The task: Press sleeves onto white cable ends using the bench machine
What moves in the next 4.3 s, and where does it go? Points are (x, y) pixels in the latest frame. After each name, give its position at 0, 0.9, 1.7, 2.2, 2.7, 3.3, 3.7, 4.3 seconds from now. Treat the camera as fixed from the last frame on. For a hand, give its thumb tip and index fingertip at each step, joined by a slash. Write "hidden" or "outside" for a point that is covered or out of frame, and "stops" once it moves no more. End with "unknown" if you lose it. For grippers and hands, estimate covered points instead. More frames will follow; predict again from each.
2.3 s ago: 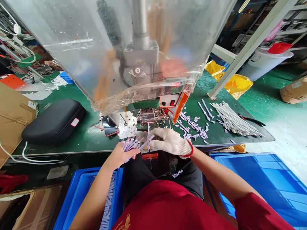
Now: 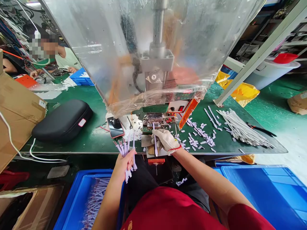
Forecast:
bundle of white cables: (126, 157) (141, 152) (144, 142) (131, 152) (129, 154) (139, 155) (129, 161) (147, 140)
white cable: hidden hidden (202, 127) (156, 143) (155, 139) stops
left hand: (135, 148)/(135, 154) (151, 156)/(143, 162) (155, 137)/(153, 141) (137, 145)/(138, 151) (136, 146)/(138, 146) (148, 151)/(147, 161) (140, 155)/(140, 158) (157, 136)/(151, 141)
right hand: (152, 130)/(153, 137) (160, 149)/(164, 155) (202, 129)/(203, 135) (154, 135)/(156, 142) (153, 132)/(154, 139) (154, 144)/(154, 145) (204, 125)/(198, 130) (189, 123)/(189, 122)

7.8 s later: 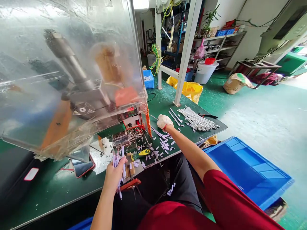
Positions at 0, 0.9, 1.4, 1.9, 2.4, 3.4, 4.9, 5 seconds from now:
bundle of white cables: (118, 166) (96, 192) (97, 194) (108, 185) (104, 187) (97, 191) (120, 162) (119, 159)
white cable: (124, 162) (104, 182) (107, 179) hidden hidden hidden hidden hidden
white cable: (156, 119) (134, 156) (132, 157) (129, 159) (127, 160) (111, 177) hidden hidden
white cable: hidden hidden hidden hidden (155, 129) (126, 160) stops
left hand: (125, 156)/(125, 161) (105, 179)/(106, 185) (108, 179)/(108, 191) (118, 184)/(112, 195) unknown
right hand: (159, 124)/(160, 123) (122, 155)/(125, 161) (121, 152)/(124, 158) (123, 155)/(128, 161) (158, 132)/(156, 129) (122, 153)/(124, 160) (160, 134)/(158, 131) (160, 133)/(158, 131)

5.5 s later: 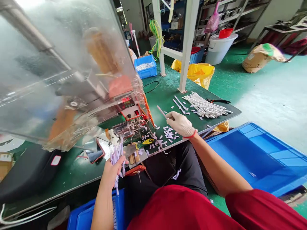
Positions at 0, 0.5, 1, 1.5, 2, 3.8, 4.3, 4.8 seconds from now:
bundle of white cables: (116, 160) (113, 170) (113, 173) (115, 172) (118, 162) outside stops
white cable: (123, 158) (114, 171) (114, 167) (117, 163) hidden hidden hidden hidden
white cable: (164, 114) (133, 151) (130, 148) (129, 150) (128, 150) hidden hidden hidden
left hand: (125, 155)/(125, 157) (117, 163)/(119, 168) (115, 164)/(118, 169) (118, 163)/(119, 172) (120, 160)/(119, 165) unknown
right hand: (169, 121)/(167, 121) (129, 145)/(134, 151) (127, 143)/(130, 149) (123, 145)/(129, 148) (149, 124)/(151, 132) (149, 210)/(154, 204) (180, 113)/(181, 112) (176, 108)/(179, 108)

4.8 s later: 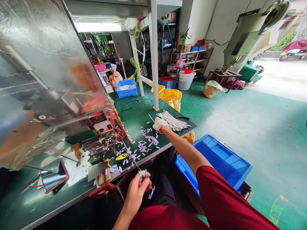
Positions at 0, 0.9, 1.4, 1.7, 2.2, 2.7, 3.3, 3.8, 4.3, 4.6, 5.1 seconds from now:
pair of white cables: (152, 119) (146, 152) (140, 151) (136, 167) (141, 191) (131, 215) (127, 208) (118, 213) (120, 218) (121, 215) (118, 205)
black-handled cutting pliers: (181, 118) (180, 119) (171, 118) (148, 150) (147, 194) (148, 178) (136, 180) (144, 209) (141, 195) (141, 192) (138, 192)
left hand: (149, 175)/(150, 174) (149, 147)/(149, 149) (144, 149)/(145, 153) (139, 164)/(142, 167) (145, 195)/(146, 198) (134, 209)/(138, 220) (128, 208)/(133, 208) (122, 203)/(126, 207) stops
right hand: (150, 123)/(153, 122) (184, 119)/(185, 118) (174, 121)/(176, 118) (152, 154)/(153, 154) (140, 187)/(142, 202) (146, 182)/(143, 174) (130, 195)/(129, 183) (145, 200)/(134, 207) (140, 196)/(136, 180) (142, 195)/(137, 182) (139, 194)/(134, 180)

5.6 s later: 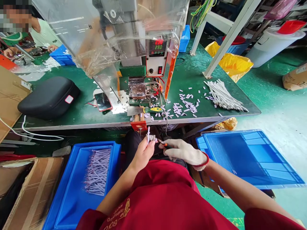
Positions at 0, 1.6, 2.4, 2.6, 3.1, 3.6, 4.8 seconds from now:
pair of white cables: hidden (151, 141) (153, 152) (154, 151) (152, 146) (152, 148) (152, 150)
black-handled cutting pliers: (165, 145) (167, 145) (167, 133) (169, 133) (174, 131) (166, 140) (166, 140)
right hand: (166, 151)/(160, 146) (166, 149)/(161, 143) (165, 137)/(160, 132) (166, 138)/(161, 133) (177, 127)/(164, 128) (167, 142)/(166, 129) (168, 142)/(166, 133)

